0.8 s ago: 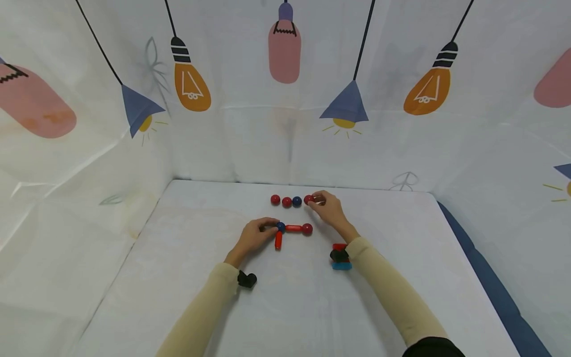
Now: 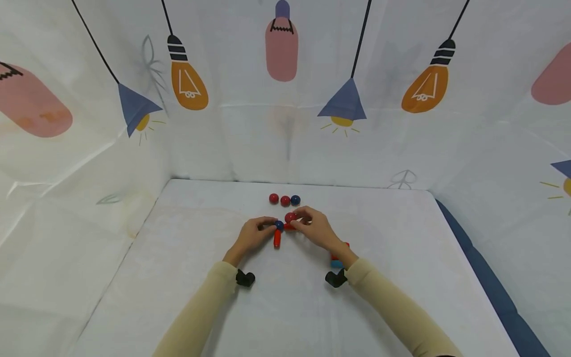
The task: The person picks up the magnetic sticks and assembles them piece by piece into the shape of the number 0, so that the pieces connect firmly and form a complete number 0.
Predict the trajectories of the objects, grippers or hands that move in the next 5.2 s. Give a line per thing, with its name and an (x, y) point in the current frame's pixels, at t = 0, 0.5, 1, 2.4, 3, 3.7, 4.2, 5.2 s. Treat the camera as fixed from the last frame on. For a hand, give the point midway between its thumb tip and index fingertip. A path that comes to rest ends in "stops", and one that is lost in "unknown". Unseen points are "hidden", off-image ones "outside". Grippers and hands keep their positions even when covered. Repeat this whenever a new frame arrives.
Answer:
red magnetic ball: (290, 218) (284, 241) (281, 249) (276, 252) stops
right hand: (292, 220) (287, 243) (284, 252) (277, 255) (277, 255) (277, 255) (294, 246) (345, 245)

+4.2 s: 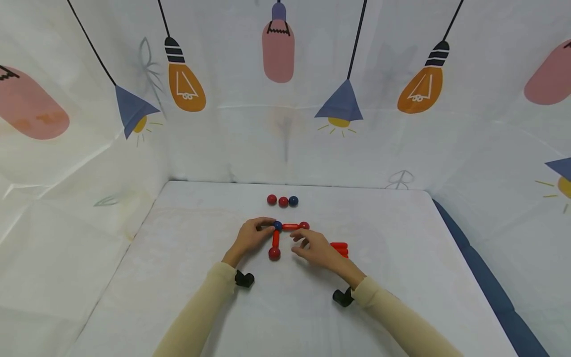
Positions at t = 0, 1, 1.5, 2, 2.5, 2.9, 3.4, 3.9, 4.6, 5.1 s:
red magnetic ball: (274, 254) (274, 254) (276, 247) (280, 242) stops
red magnetic stick: (339, 245) (339, 245) (337, 245) (337, 243) (333, 237) (322, 238) (308, 239) (299, 245) stops
red and blue magnetic stick-and-ball assembly: (285, 227) (285, 226) (288, 222) (290, 217) stops
left hand: (275, 227) (275, 226) (278, 221) (280, 216) stops
right hand: (292, 246) (342, 245) (343, 248) (343, 246) (338, 241) (327, 241) (314, 243) (304, 249) (301, 249) (299, 253)

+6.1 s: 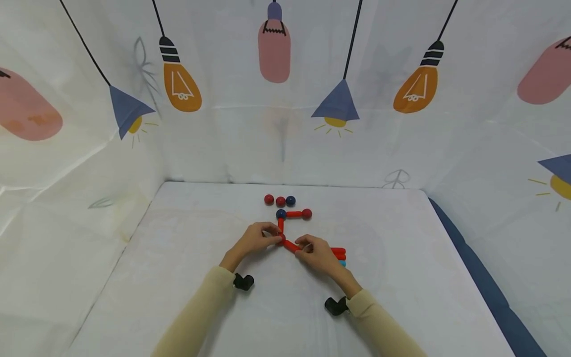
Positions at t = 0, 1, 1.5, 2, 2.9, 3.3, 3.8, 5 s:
red magnetic stick: (291, 247) (291, 248) (288, 249) (285, 251) (281, 252) stops
right hand: (296, 251) (295, 254) (292, 257) (287, 257) (282, 256) (283, 254) (290, 230) (292, 198)

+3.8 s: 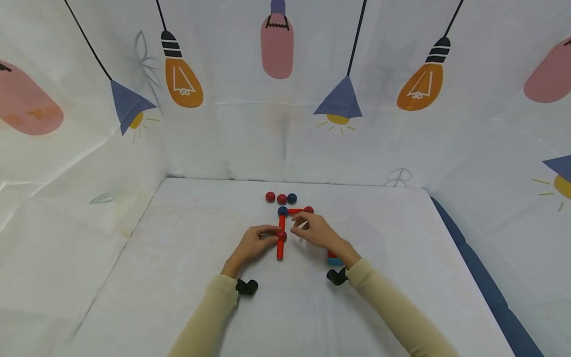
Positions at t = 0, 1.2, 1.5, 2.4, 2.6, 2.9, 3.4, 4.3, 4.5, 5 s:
right hand: (291, 228) (294, 195) (293, 198) (293, 200) (294, 200) (294, 200) (294, 199) (303, 195) (303, 199) (306, 201)

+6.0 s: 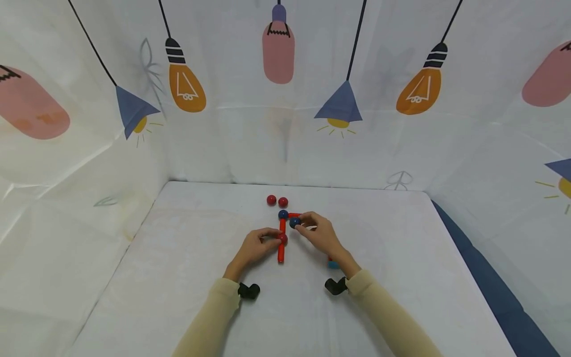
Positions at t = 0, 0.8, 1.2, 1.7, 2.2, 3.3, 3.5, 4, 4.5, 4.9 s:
dark blue magnetic ball: (294, 223) (281, 263) (280, 267) stops
right hand: (298, 224) (283, 266) (282, 271) (282, 272) (286, 272) (344, 270) (346, 271) (342, 275) (335, 274) (336, 274)

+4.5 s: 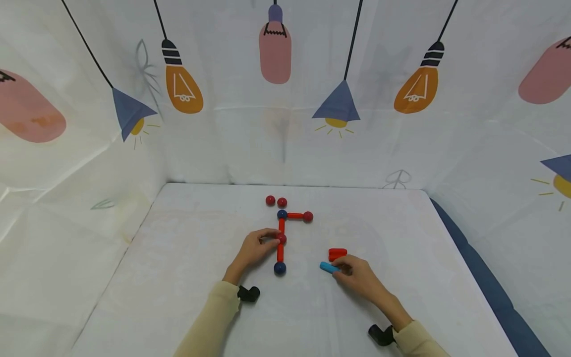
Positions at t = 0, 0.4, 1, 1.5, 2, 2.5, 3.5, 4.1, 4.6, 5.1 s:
light blue magnetic stick: (329, 268) (329, 267) (329, 266) (325, 266) (311, 266) (302, 267) (294, 266) stops
left hand: (280, 239) (274, 239) (275, 263) (280, 272) stops
right hand: (335, 274) (336, 273) (336, 273) (331, 272) (316, 270) (307, 269) (300, 267) (301, 253) (291, 224) (285, 203)

